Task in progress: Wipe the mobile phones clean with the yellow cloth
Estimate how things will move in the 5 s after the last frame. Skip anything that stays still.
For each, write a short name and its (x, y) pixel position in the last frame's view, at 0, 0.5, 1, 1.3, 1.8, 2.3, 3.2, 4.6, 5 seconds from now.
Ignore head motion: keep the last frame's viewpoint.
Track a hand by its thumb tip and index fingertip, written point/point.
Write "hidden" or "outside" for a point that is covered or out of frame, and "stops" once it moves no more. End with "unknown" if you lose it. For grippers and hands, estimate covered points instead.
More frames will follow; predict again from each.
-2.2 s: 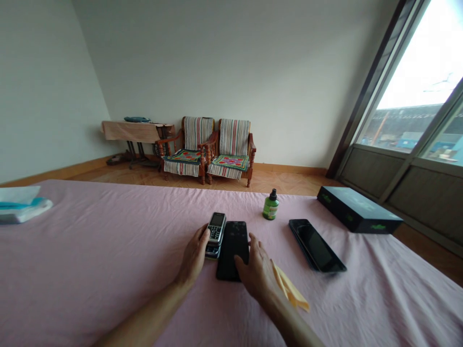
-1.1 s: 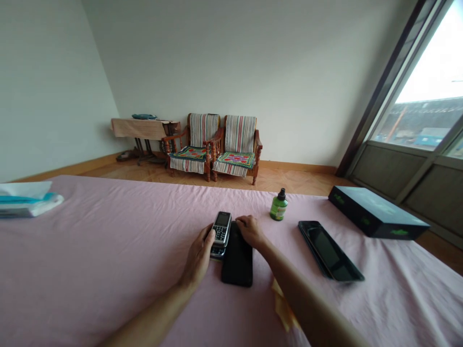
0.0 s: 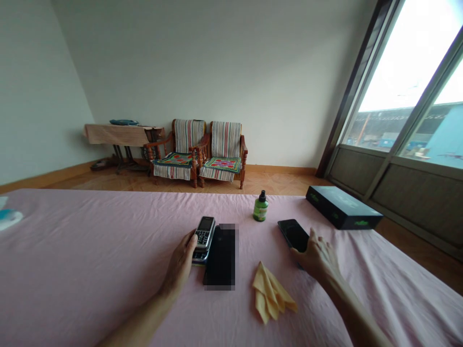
black smartphone: (298, 238) (237, 238) (222, 250) (222, 251) (222, 253) (220, 257) (220, 257) (220, 257) hidden
black smartphone with blue edges: hidden (301, 245) (301, 245) (301, 245) (301, 245) (301, 245) (301, 245) (234, 237) (218, 251)
left hand: (196, 234)/(202, 230) (196, 235)/(203, 230) (196, 235)/(203, 230) (196, 235)/(203, 230) (196, 236)/(203, 230) (205, 248)/(195, 224) (214, 282)/(219, 258) (197, 247)/(199, 227) (194, 244)/(200, 230)
right hand: (296, 245)/(313, 228) (236, 248)/(250, 224) (229, 259)/(234, 233) (231, 235)/(235, 222) (221, 222)/(223, 218) (224, 223)/(226, 218) (222, 223)/(223, 219) (231, 245)/(243, 231) (224, 252)/(230, 231)

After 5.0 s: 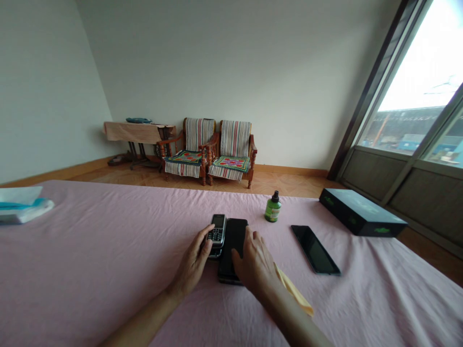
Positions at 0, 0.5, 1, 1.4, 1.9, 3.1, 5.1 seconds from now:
slim black smartphone: (315, 249) (315, 249) (315, 249) (311, 244) (313, 244) (236, 243) (236, 244)
yellow cloth: (293, 292) (293, 292) (293, 292) (293, 292) (293, 292) (293, 292) (260, 247)
left hand: (210, 240)/(213, 226) (225, 278)/(217, 230) (230, 283)/(223, 232) (216, 249)/(219, 231) (219, 253)/(208, 224) (210, 243)/(211, 225) (202, 237)/(203, 226)
right hand: (237, 250)/(243, 229) (233, 217)/(235, 213) (235, 219)/(237, 215) (306, 251)/(322, 236) (308, 256)/(327, 237) (242, 238)/(241, 236) (269, 251)/(257, 242)

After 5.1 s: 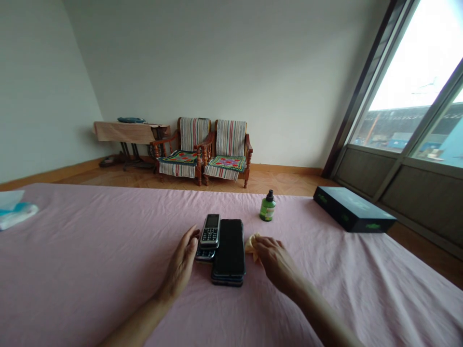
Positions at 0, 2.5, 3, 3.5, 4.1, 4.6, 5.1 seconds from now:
large black smartphone: hidden hidden (395, 309) (274, 273) (278, 278) stops
yellow cloth: (253, 247) (266, 241) stops

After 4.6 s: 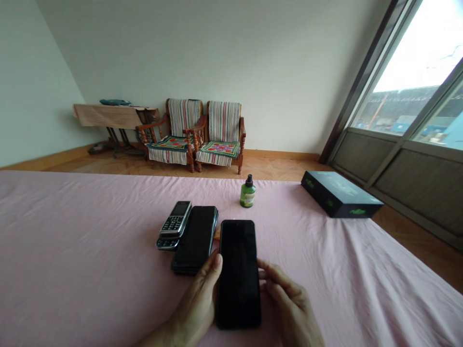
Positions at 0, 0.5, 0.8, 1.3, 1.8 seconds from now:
large black smartphone: (239, 272) (238, 272) (241, 277) (243, 282) (243, 284)
right hand: (264, 281)/(259, 264) (265, 280)/(258, 264) (265, 266)/(256, 257) (264, 267)/(257, 266) (266, 269)/(264, 273)

